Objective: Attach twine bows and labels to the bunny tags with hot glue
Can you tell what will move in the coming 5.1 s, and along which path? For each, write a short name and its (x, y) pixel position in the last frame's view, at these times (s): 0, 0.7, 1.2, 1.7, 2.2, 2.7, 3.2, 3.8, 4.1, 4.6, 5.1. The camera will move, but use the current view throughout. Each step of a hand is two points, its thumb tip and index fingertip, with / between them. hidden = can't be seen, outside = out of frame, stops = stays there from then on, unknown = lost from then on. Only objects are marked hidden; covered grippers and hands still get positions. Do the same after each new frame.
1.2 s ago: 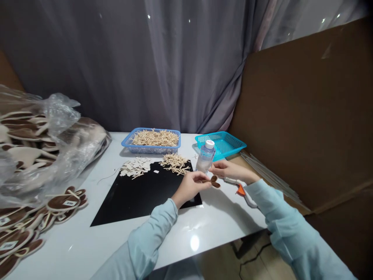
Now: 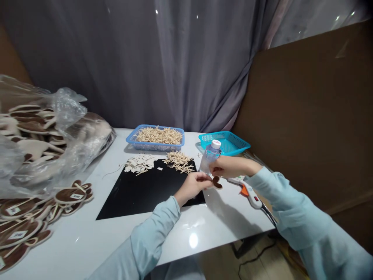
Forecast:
brown plush bunny tag: (213, 183) (211, 176) (213, 181) (208, 180) (206, 177) (209, 179) (207, 180) (207, 178) (207, 177) (206, 181) (204, 184)
left hand: (215, 184)/(215, 183) (212, 176)/(210, 178) (213, 183)/(213, 182) (213, 183)/(213, 181) (210, 172)/(211, 177) (211, 173)/(211, 175) (210, 174)/(209, 175) (209, 172)/(210, 174) (212, 177)/(211, 173) (210, 180)/(204, 173) (210, 183)/(209, 179)
right hand: (218, 173)/(216, 179) (216, 182)/(213, 185) (214, 176)/(216, 181) (210, 175)/(207, 180) (217, 186)/(214, 186) (216, 181)/(213, 172) (211, 179)/(208, 182) (212, 185)/(208, 181) (214, 184)/(210, 181) (209, 169)/(204, 172) (210, 168)/(211, 172)

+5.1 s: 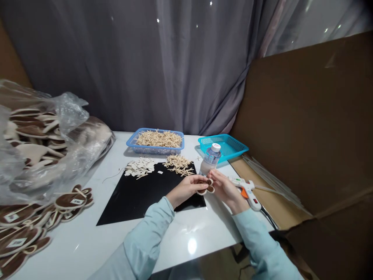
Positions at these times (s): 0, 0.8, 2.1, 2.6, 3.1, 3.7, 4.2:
brown plush bunny tag: (205, 187) (207, 196) (197, 241) (202, 256) (182, 236) (186, 202) (191, 203)
left hand: (211, 186)/(210, 182) (215, 196)/(209, 189) (201, 237)/(190, 233) (203, 251)/(192, 248) (184, 233)/(182, 228) (189, 196)/(186, 194) (191, 192)/(186, 198)
right hand: (211, 172)/(212, 175) (212, 172)/(210, 172) (209, 182)/(210, 179) (204, 174)/(213, 175) (200, 199)/(197, 208) (197, 195)/(191, 198) (202, 182)/(198, 184)

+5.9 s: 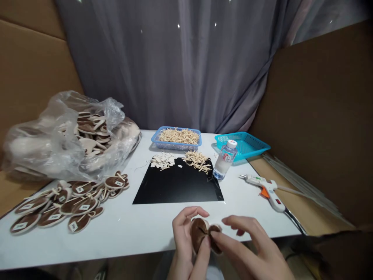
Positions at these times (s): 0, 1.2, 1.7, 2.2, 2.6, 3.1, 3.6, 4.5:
brown plush bunny tag: (204, 236) (209, 244) (204, 232) (212, 240) (217, 245) (212, 228) (224, 232) (188, 202)
white hot glue gun with orange trigger: (267, 188) (267, 188) (267, 188) (267, 188) (267, 188) (267, 188) (267, 188) (277, 185)
left hand: (208, 234)/(193, 212) (208, 237)/(197, 209) (210, 228)/(206, 221) (212, 233)/(210, 218) (220, 242)/(218, 227) (218, 220)/(209, 208) (228, 227)/(216, 207) (194, 198)/(181, 192)
right hand: (224, 254)/(210, 236) (221, 226)/(221, 236) (226, 254)/(212, 245) (224, 237)/(221, 243) (225, 237)/(220, 242) (240, 206)/(233, 204) (221, 210)/(225, 220) (275, 188)/(281, 199)

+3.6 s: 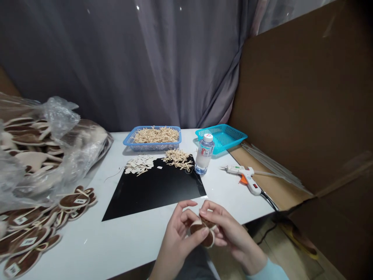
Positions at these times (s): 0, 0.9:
brown plush bunny tag: (203, 231) (167, 206)
white hot glue gun with orange trigger: (246, 175) (254, 172)
left hand: (206, 225)/(196, 206) (172, 201)/(159, 196)
right hand: (199, 209)/(205, 217) (252, 175)/(258, 184)

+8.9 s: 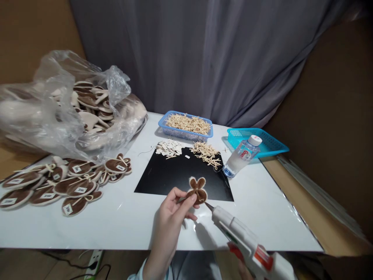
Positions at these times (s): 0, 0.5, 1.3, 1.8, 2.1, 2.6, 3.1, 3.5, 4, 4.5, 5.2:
brown plush bunny tag: (196, 193) (196, 194) (173, 184) (183, 189) (184, 189) (181, 176) (165, 137) (174, 146) (174, 146) (175, 146) (183, 150)
white hot glue gun with orange trigger: hidden hidden (282, 193) (272, 190) stops
small twine bow: hidden hidden hidden hidden hidden hidden hidden (195, 156) (186, 163) (187, 162) (185, 149)
left hand: (195, 195)/(187, 202) (195, 196)/(185, 204) (172, 188)/(170, 190) (182, 191)/(180, 196) (182, 193)/(180, 197) (179, 177)/(178, 180) (167, 137)/(163, 141) (176, 144)/(170, 148) (175, 145)/(170, 148) (175, 146)/(170, 148) (183, 151)/(179, 152)

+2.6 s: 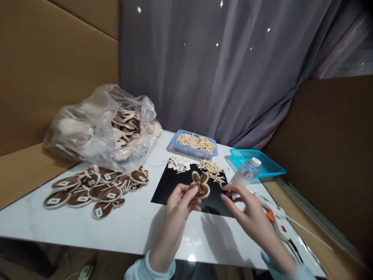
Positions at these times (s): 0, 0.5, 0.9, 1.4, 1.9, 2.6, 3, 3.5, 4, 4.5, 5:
brown plush bunny tag: (199, 187) (181, 153) (188, 161) (187, 162) (187, 162) (195, 166) (198, 169) (197, 168) (197, 169) (197, 167) (182, 155)
small twine bow: hidden hidden (202, 171) (195, 178) (196, 177) (197, 165) (197, 165) (197, 166) (197, 166) (198, 165) (182, 153)
left hand: (199, 187)/(196, 190) (183, 153)/(179, 157) (190, 160)/(183, 163) (188, 160)/(183, 163) (188, 161)/(183, 163) (195, 167)/(191, 167) (198, 169)/(193, 169) (198, 169)/(194, 169) (198, 171)/(195, 170) (197, 169)/(194, 168) (183, 157)/(179, 156)
right hand: (223, 196)/(220, 191) (212, 170)/(208, 169) (208, 174)/(205, 176) (204, 170)/(203, 173) (200, 177)/(196, 176) (202, 168)/(200, 168) (203, 168)/(200, 168) (203, 168)/(200, 166) (201, 168)/(199, 169) (206, 165)/(202, 163) (203, 169)/(200, 168)

